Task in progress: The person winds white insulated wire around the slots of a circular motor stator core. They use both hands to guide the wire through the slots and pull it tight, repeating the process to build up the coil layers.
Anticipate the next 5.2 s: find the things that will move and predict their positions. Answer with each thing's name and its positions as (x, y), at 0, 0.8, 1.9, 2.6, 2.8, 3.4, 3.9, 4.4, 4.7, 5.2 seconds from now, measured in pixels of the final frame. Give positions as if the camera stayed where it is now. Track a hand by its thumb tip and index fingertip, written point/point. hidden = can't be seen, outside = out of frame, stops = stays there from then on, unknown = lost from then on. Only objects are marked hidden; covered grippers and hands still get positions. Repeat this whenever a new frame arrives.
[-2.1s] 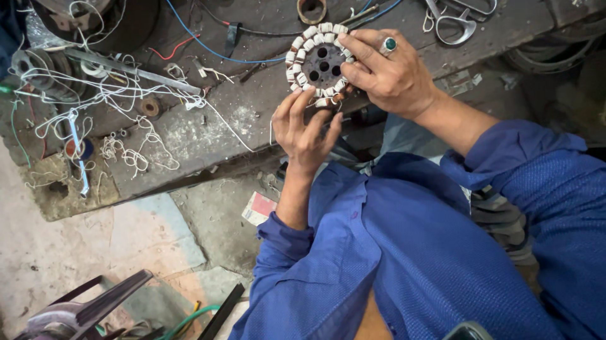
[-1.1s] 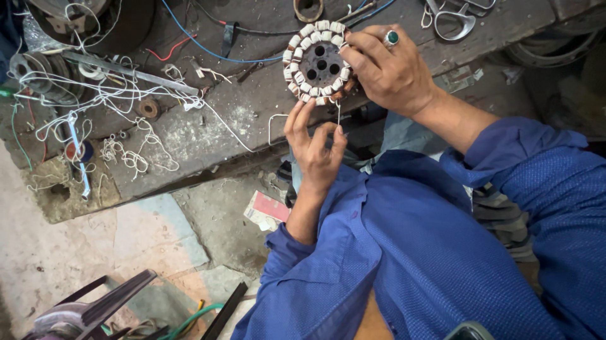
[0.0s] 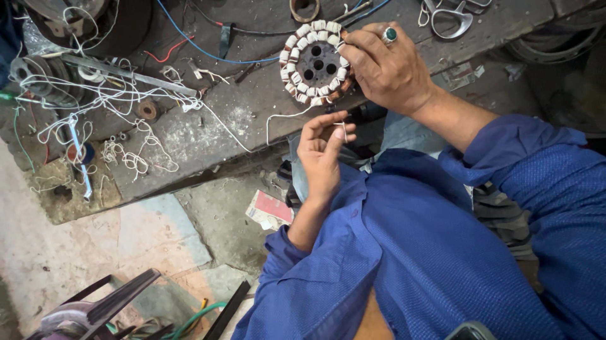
white insulated wire: (341, 127) (283, 116) (281, 116) (288, 115) (290, 120) (286, 120) (287, 119) (281, 120) (280, 116) (285, 138)
left hand: (339, 130)/(333, 119) (338, 137)/(341, 132) (256, 111)/(253, 110) (255, 104)/(251, 103) (257, 107)/(255, 106) (252, 109)/(250, 106) (266, 119)/(260, 114) (320, 170)/(314, 164) (305, 171)/(304, 167) (190, 105)/(189, 115)
right hand: (352, 59)/(344, 48) (350, 57)/(345, 48) (354, 60)/(346, 50) (353, 65)/(345, 52) (354, 71)/(346, 56) (348, 73)/(348, 58) (350, 74)/(344, 60) (340, 171)/(326, 161) (338, 160)/(329, 151) (363, 3)/(372, 2)

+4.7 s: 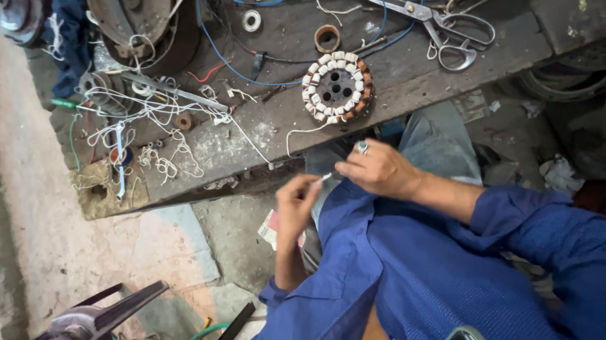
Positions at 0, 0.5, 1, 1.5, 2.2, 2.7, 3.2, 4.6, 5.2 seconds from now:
white insulated wire: (297, 131) (300, 152) (327, 127) (326, 120) (330, 96) (290, 92) (287, 95) (289, 96) (292, 108)
left hand: (316, 184)/(315, 181) (223, 116)/(220, 125) (210, 55)/(185, 49) (331, 124)/(323, 123) (314, 75)/(296, 50) (341, 117)/(342, 109) (335, 114)/(334, 108) (343, 132)/(339, 126) (321, 139)/(310, 141)
right hand: (346, 172)/(339, 163) (374, 41)/(381, 41) (366, 56)/(376, 53) (352, 69)/(362, 63) stops

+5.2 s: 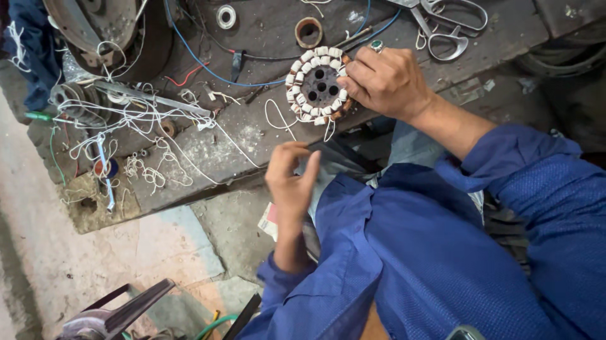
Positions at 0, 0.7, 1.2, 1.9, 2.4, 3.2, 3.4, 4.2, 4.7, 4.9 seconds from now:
white insulated wire: (279, 121) (283, 126) (327, 139) (288, 177) (279, 150) (285, 147) (284, 136) (291, 134) (286, 143) (286, 141)
left hand: (313, 152)/(302, 154) (336, 130)/(333, 130) (328, 155)/(327, 153) (261, 234)/(266, 225) (235, 235)/(231, 177) (229, 163)/(223, 157) (233, 145)/(230, 145) (237, 144)/(241, 148) stops
right hand: (339, 80)/(352, 71) (337, 84)/(352, 77) (337, 85)/(352, 77) (324, 130)/(332, 116) (332, 194)/(324, 179) (343, 109)/(353, 99) (346, 99)/(357, 85) (344, 108)/(359, 82) (344, 103)/(354, 84) (345, 99)/(354, 82)

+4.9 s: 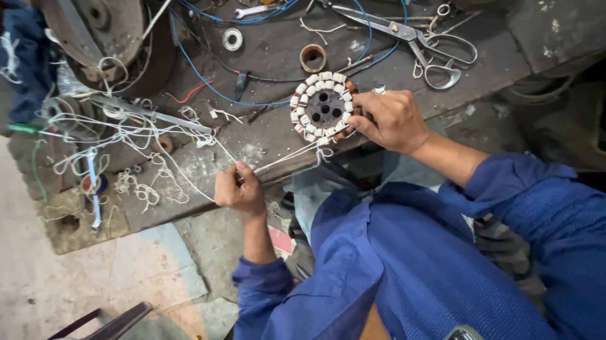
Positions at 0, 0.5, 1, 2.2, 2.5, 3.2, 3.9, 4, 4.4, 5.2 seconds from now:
white insulated wire: (287, 159) (289, 158) (289, 160) (297, 172) (296, 189) (323, 151) (329, 146) (331, 144) (317, 147) (288, 136)
left hand: (239, 161)/(239, 166) (237, 162)/(240, 167) (236, 162)/(240, 168) (269, 200)/(265, 194) (275, 253)/(273, 232) (322, 167)/(313, 155) (328, 134)/(326, 128) (326, 135)/(323, 127) (313, 154)/(303, 146) (266, 125)/(265, 117)
right hand: (347, 120)/(356, 105) (347, 119)/(357, 104) (348, 119)/(356, 106) (363, 188)/(373, 186) (347, 163)/(355, 152) (332, 162)/(326, 172) (336, 155)/(327, 152) (335, 153)/(328, 155) (349, 149)/(355, 166) (345, 167)/(349, 158)

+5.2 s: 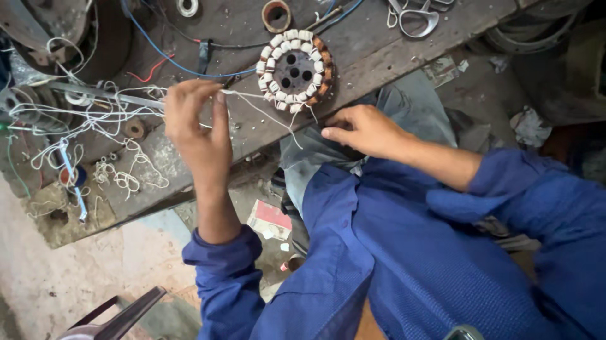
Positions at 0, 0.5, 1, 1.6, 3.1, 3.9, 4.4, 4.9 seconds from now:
white insulated wire: (260, 109) (211, 75) (219, 115) (232, 118) (273, 113) (362, 101) (347, 120) (342, 102)
left hand: (229, 99)/(225, 90) (109, 41)/(96, 25) (295, 115)/(279, 118) (298, 122)/(293, 122) (265, 117)/(253, 100) unknown
right hand: (329, 136)/(334, 125) (324, 134)/(328, 143) (321, 135)/(313, 123) (342, 156)/(331, 148) (318, 123)/(318, 122) (421, 96)/(435, 89) (447, 119)/(449, 117) (336, 143)/(339, 129)

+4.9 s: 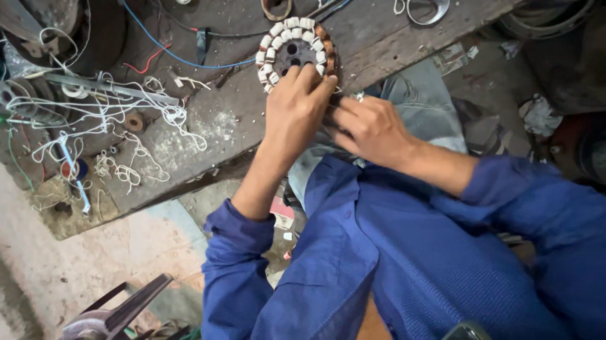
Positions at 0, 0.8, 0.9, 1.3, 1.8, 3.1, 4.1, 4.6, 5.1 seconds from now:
white insulated wire: (337, 92) (308, 102) (308, 101) (312, 102) (327, 115) (314, 102) (303, 114) (345, 126) (350, 53)
left hand: (327, 95)/(334, 76) (273, 85)/(258, 57) (245, 79)/(229, 54) (192, 71)/(178, 52) (271, 80)/(270, 63) (284, 88)/(285, 80) (310, 125)/(304, 122) (321, 143)/(322, 139) (315, 143)/(294, 125)
right hand: (332, 134)/(334, 120) (317, 104)/(328, 99) (316, 102)/(328, 98) (326, 116)/(337, 117) (356, 142)/(365, 135) (323, 120)/(324, 105) (319, 143)/(320, 138) (327, 173)/(326, 167) (337, 12)/(350, 17)

